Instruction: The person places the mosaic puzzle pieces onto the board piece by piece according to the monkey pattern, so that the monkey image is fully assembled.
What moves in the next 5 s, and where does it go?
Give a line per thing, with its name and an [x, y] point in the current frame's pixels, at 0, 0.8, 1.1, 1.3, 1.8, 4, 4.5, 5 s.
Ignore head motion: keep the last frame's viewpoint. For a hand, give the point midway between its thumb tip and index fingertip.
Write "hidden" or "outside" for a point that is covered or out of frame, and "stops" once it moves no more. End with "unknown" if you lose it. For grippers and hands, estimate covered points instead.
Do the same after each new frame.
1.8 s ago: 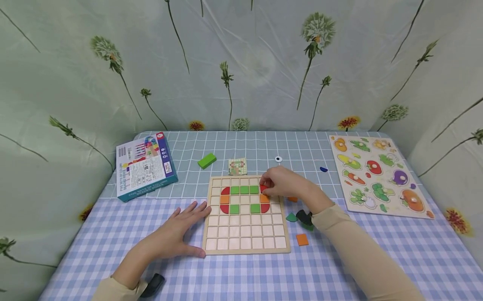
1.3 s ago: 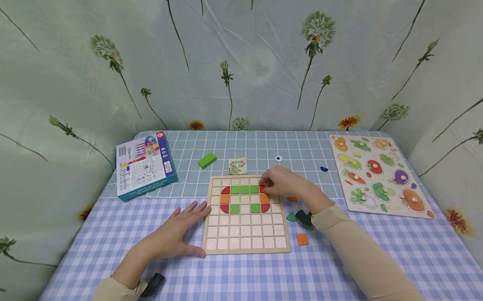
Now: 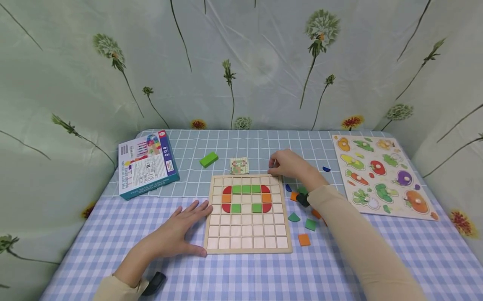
round white eye tile: hidden [273, 166] [273, 165] [273, 164] [272, 165] [235, 198] stops
right hand: [268, 172] [273, 168] [272, 167] [271, 166] [269, 168] [233, 201] [234, 201] [260, 170]

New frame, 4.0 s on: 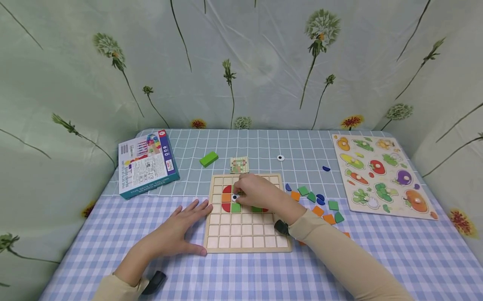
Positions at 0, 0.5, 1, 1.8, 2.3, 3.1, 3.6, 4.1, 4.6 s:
round white eye tile: [280, 157] [280, 157] [281, 157] [281, 157] [282, 161] [265, 190] [259, 196] stops
right hand: [233, 200] [234, 200] [260, 169] [279, 159] [281, 164] [264, 193] [259, 200] stops

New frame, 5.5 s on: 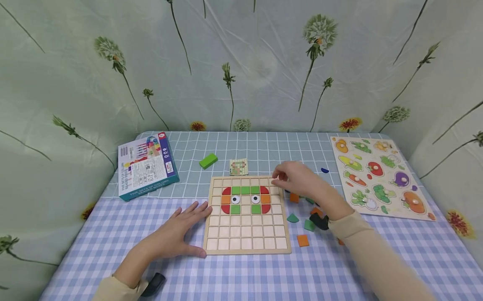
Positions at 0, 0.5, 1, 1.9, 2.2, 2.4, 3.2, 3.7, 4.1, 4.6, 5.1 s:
blue semicircle tile: [287, 189] [287, 189] [286, 188] [284, 183] [286, 180] [287, 180] [287, 180] [266, 179] [236, 189] [220, 197] [218, 198]
right hand: [271, 184] [288, 189] [285, 190] [281, 187] [284, 183] [285, 183] [285, 184] [264, 184] [234, 194] [219, 200] [216, 203]

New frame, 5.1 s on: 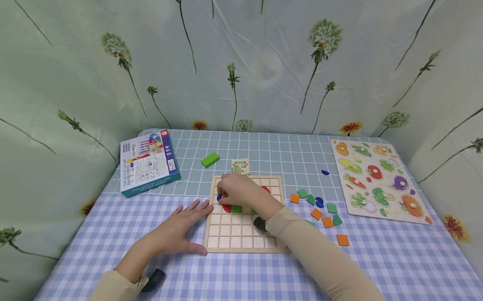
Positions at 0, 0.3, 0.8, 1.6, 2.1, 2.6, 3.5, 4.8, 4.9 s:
blue semicircle tile: [325, 172] [325, 172] [325, 172] [325, 172] [325, 171] [321, 170] [313, 172] [278, 197] [277, 197]
right hand: [218, 201] [217, 201] [218, 200] [310, 168] [328, 174] [321, 174] [311, 176] [275, 202] [274, 202]

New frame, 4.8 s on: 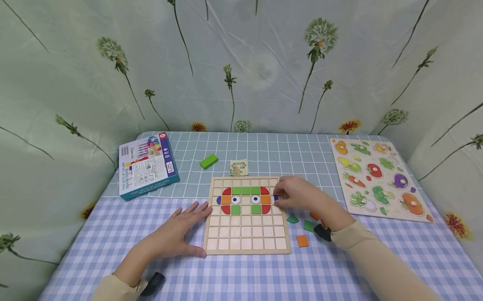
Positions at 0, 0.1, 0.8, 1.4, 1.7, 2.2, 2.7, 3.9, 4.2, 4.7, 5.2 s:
orange square tile: [314, 216] [314, 216] [314, 216] [314, 216] [314, 216] [316, 212] [316, 213] [261, 215] [251, 217] [247, 220] [247, 220]
right hand: [274, 202] [273, 202] [272, 203] [283, 198] [298, 206] [313, 216] [314, 219] [259, 219] [249, 221] stops

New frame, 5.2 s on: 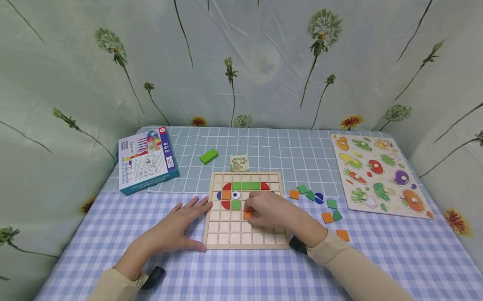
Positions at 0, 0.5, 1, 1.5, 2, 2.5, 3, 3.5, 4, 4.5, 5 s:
orange square tile: [294, 194] [294, 194] [294, 194] [294, 194] [294, 194] [294, 194] [293, 192] [279, 187] [251, 202] [238, 213] [235, 214]
right hand: [246, 218] [243, 218] [250, 213] [295, 190] [302, 192] [295, 196] [294, 196] [281, 191] [252, 204] [240, 215] [237, 219]

